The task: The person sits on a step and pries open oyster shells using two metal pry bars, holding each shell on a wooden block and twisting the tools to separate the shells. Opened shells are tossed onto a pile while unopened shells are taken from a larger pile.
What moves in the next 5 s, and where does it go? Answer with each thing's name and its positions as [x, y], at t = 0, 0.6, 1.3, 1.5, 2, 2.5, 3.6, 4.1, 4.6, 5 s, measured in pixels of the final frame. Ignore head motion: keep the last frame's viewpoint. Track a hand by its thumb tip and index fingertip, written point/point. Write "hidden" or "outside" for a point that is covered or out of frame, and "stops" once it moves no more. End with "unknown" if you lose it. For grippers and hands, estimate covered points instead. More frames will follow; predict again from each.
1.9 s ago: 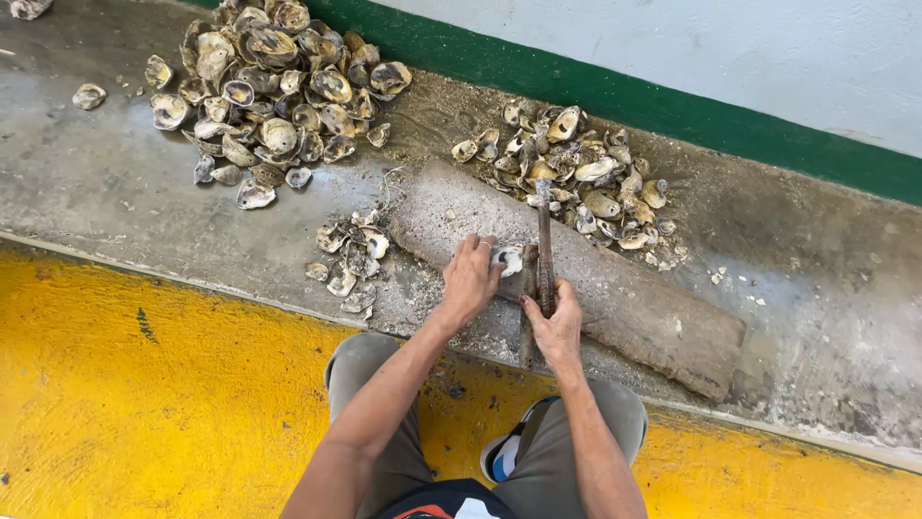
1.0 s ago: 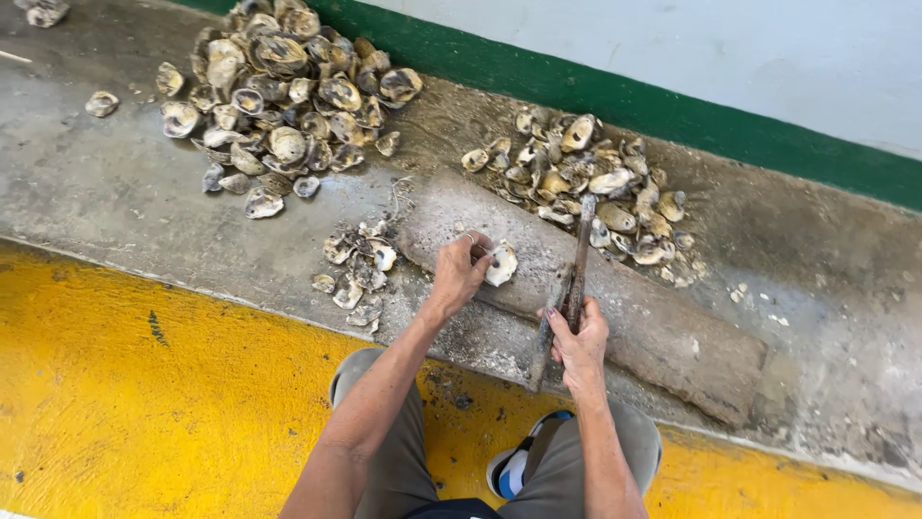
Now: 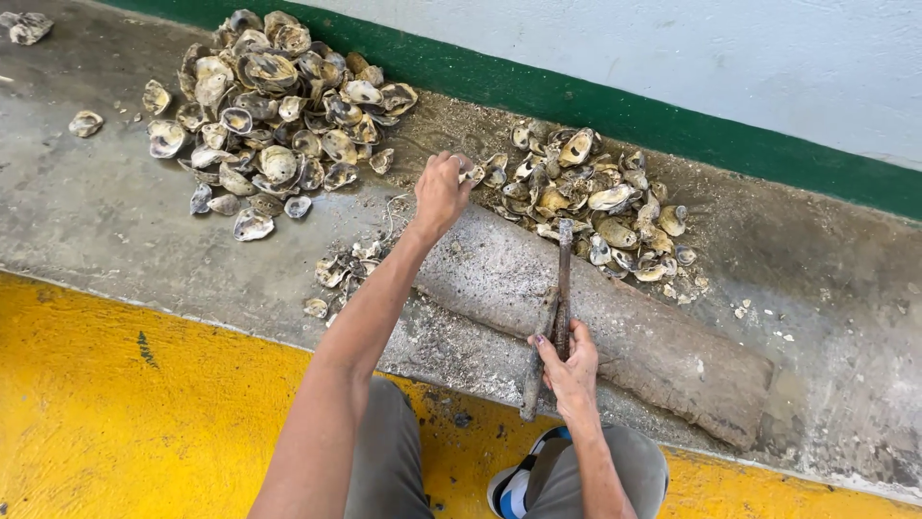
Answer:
long rusty metal bar: [563, 290] [555, 287] [568, 287] [571, 295] [586, 296] [569, 298] [605, 333] [708, 372] [708, 327] [676, 325]
short gray spiked pry tool: [539, 355] [534, 349] [545, 351] [547, 356] [553, 360] [540, 366] [513, 346] [499, 337] [505, 333] [507, 331]
oblong cream oyster shell: hidden hidden [489, 249] [489, 253] [525, 309] [534, 307] stops
left hand: [470, 181]/[468, 169] [497, 186]/[493, 162] [495, 250]/[490, 236] [497, 250]/[494, 242] [525, 292]/[519, 283] [505, 340]/[507, 334] [506, 383]/[504, 347] [483, 372]/[484, 338] [490, 366]/[493, 330] [490, 363]/[493, 330]
right hand: [539, 336]/[550, 327] [532, 336]/[547, 321] [542, 339]/[557, 325] [545, 343]/[559, 328] [554, 346]/[567, 334] [538, 349]/[556, 334] [572, 378]/[577, 375] [650, 385]/[670, 398] [664, 359]/[678, 362] [641, 364]/[647, 364]

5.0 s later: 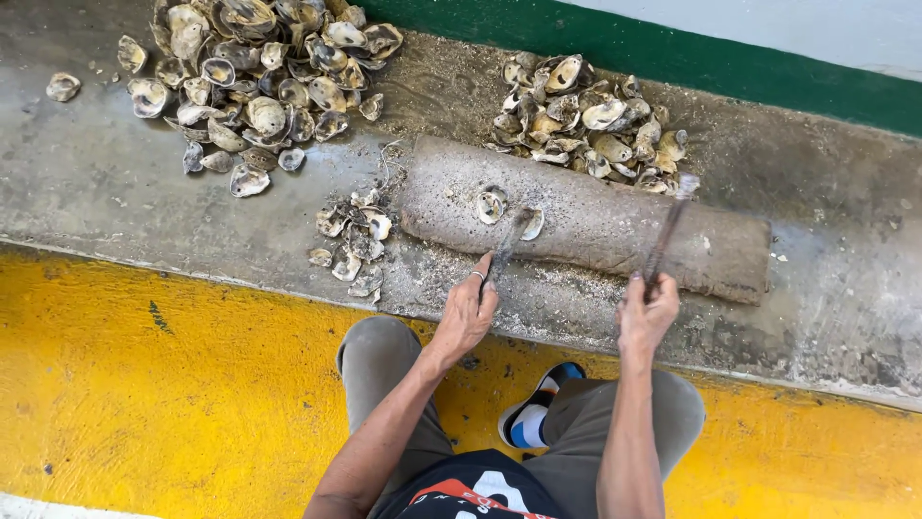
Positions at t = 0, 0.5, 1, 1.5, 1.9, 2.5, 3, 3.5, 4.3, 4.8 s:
long rusty metal bar: [666, 235] [551, 243] [545, 231] [540, 247] [554, 242] [581, 203] [541, 244] [546, 239] [533, 223] [543, 228]
short gray spiked pry tool: [501, 254] [501, 251] [503, 245] [501, 244] [501, 245] [502, 235] [501, 238] [498, 239] [511, 258] [528, 287]
left hand: [487, 285]/[487, 255] [493, 272]/[487, 245] [491, 270]/[485, 244] [488, 260]/[481, 234] [487, 259]/[481, 236] [488, 259]/[484, 239] [487, 263]/[483, 244] [485, 261]/[477, 236] [501, 293]/[492, 264] [498, 236]/[500, 220]
right hand: [634, 277]/[639, 276] [559, 290]/[569, 255] [560, 285]/[565, 250] [558, 296]/[561, 260] [569, 294]/[575, 258] [586, 282]/[600, 250] [552, 287]/[555, 251] [560, 286]/[563, 249] [513, 271]/[533, 255] [526, 277]/[547, 254]

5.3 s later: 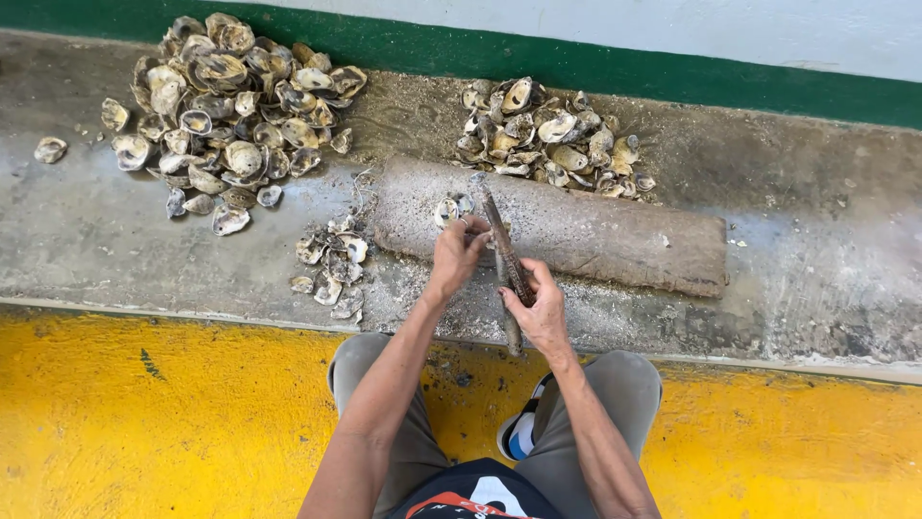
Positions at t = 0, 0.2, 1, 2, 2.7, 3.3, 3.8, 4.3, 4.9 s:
long rusty metal bar: [503, 242] [502, 239] [529, 252] [529, 251] [530, 246] [562, 247] [538, 248] [538, 258] [533, 262]
short gray spiked pry tool: [507, 296] [509, 299] [518, 301] [513, 299] [514, 298] [538, 299] [489, 270] [466, 246] [469, 245]
oblong cream oyster shell: [490, 238] [484, 235] [448, 224] hidden hidden hidden hidden hidden hidden
round cream oyster shell: [445, 213] [445, 213] [445, 213] [445, 213] [458, 218] [480, 239] stops
left hand: [485, 234]/[482, 229] [477, 235]/[477, 227] [443, 234]/[444, 223] [445, 202]/[436, 196] [474, 234]/[460, 200] [502, 276]/[487, 248] [472, 302]/[478, 280] [446, 268]/[455, 259] [453, 265]/[458, 251]
right hand: [505, 289]/[515, 265] [505, 292]/[516, 264] [518, 284]/[523, 275] [510, 288]/[524, 278] [510, 285]/[523, 272] [534, 294]/[556, 276] [528, 290]/[532, 281] [530, 293]/[530, 290] [527, 300]/[532, 283]

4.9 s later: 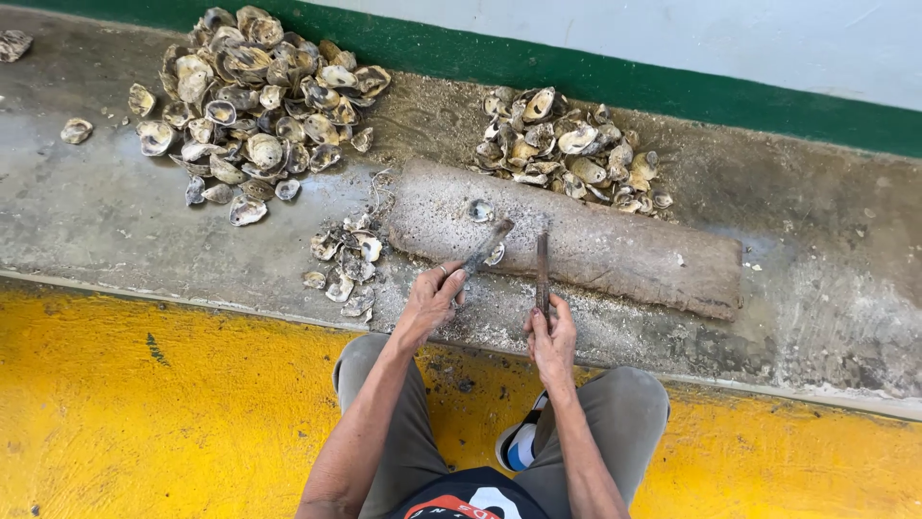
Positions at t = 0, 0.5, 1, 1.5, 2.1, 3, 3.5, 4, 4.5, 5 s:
long rusty metal bar: [542, 275] [524, 244] [530, 256] [518, 249] [539, 211] [504, 241] [519, 228] [511, 238] [512, 251] [534, 215]
right hand: [534, 313]/[539, 297] [531, 288]/[538, 250] [541, 297]/[546, 259] [535, 297]/[534, 263] [552, 281]/[563, 243] [520, 285]/[519, 245] [532, 291]/[539, 250] [524, 294]/[529, 259] [519, 297]/[525, 261] [538, 286]/[556, 250]

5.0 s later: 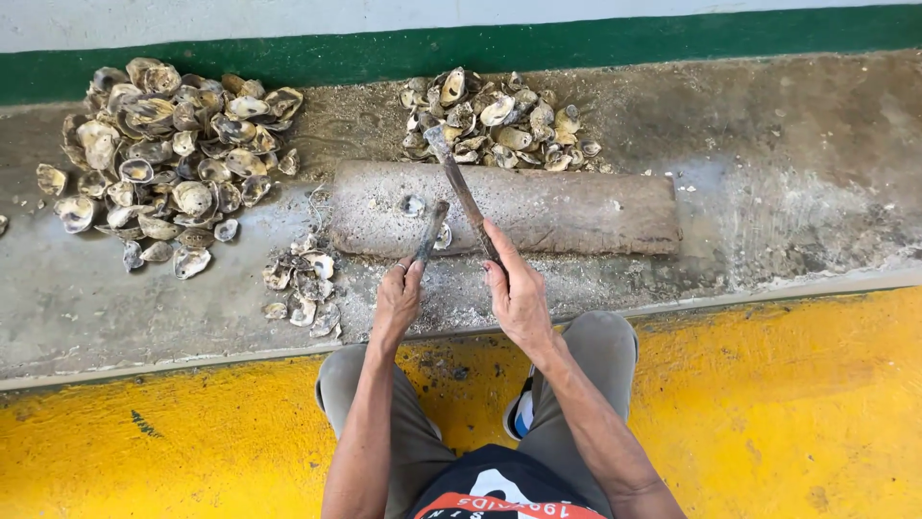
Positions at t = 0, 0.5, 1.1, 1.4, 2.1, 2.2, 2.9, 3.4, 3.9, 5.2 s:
long rusty metal bar: [464, 196] [460, 192] [468, 229] [456, 231] [456, 240] [457, 226] [466, 227] [505, 230] [522, 239] [527, 240]
short gray spiked pry tool: [428, 239] [428, 238] [426, 239] [427, 243] [430, 256] [440, 259] [468, 285] [502, 288] [514, 292] [514, 290]
round cream oyster shell: [441, 236] [441, 236] [441, 236] [441, 236] [441, 236] [441, 238] [444, 247] [455, 255] [295, 127] hidden
left hand: [416, 262]/[424, 265] [416, 261]/[425, 267] [415, 261]/[419, 263] [418, 264]/[425, 268] [421, 269]/[427, 284] [430, 276]/[438, 268] [450, 260]/[435, 231] [447, 241]/[444, 237] [286, 135]/[261, 118] [440, 200]/[412, 171]
right hand: [487, 262]/[491, 223] [487, 258]/[488, 223] [488, 272]/[485, 238] [481, 270]/[475, 239] [469, 277]/[475, 246] [456, 269]/[469, 242] [461, 279]/[472, 251] [497, 286]/[510, 257] [512, 286]/[522, 262] [510, 287]/[525, 267]

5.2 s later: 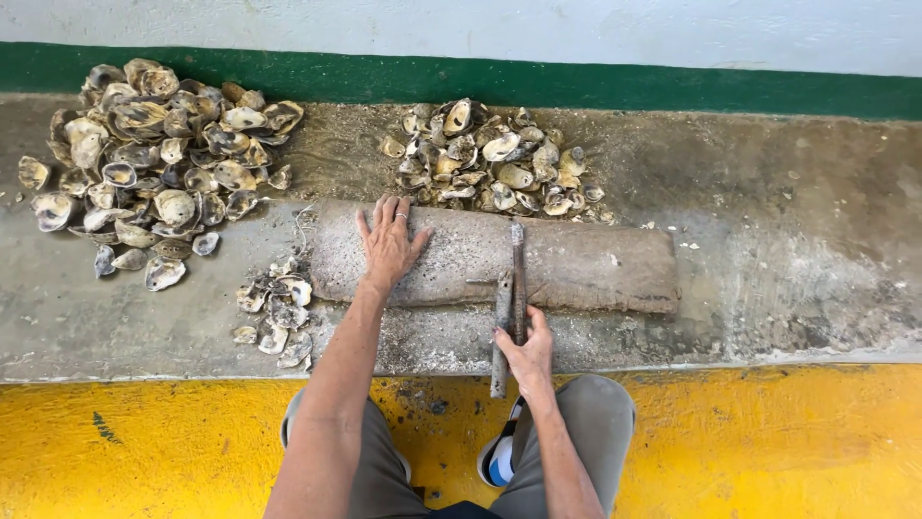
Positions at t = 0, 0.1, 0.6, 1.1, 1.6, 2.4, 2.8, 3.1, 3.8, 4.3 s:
long rusty metal bar: [519, 283] [519, 284] [531, 284] [530, 284] [522, 289] [512, 329] [486, 328] [498, 323] stops
short gray spiked pry tool: [501, 334] [502, 334] [510, 330] [509, 331] [504, 335] [452, 335] [430, 307] [443, 287] [454, 283] [455, 282]
small bluish-gray oyster shell: [403, 254] [403, 254] [403, 254] [449, 261] [464, 279] stops
left hand: [432, 232]/[406, 200] [432, 232]/[404, 200] [386, 244]/[382, 234] [462, 268]/[442, 240] [474, 274]/[459, 257] [438, 370]/[432, 340] [419, 340]/[416, 318] [432, 317]/[429, 297] [444, 308]/[437, 290] [444, 308]/[437, 289]
right hand: [497, 331]/[515, 311] [497, 330]/[514, 311] [506, 327]/[525, 308] [504, 325]/[524, 311] [497, 329]/[514, 315] [515, 378]/[512, 366] [493, 381]/[490, 370] [505, 375]/[501, 364] stops

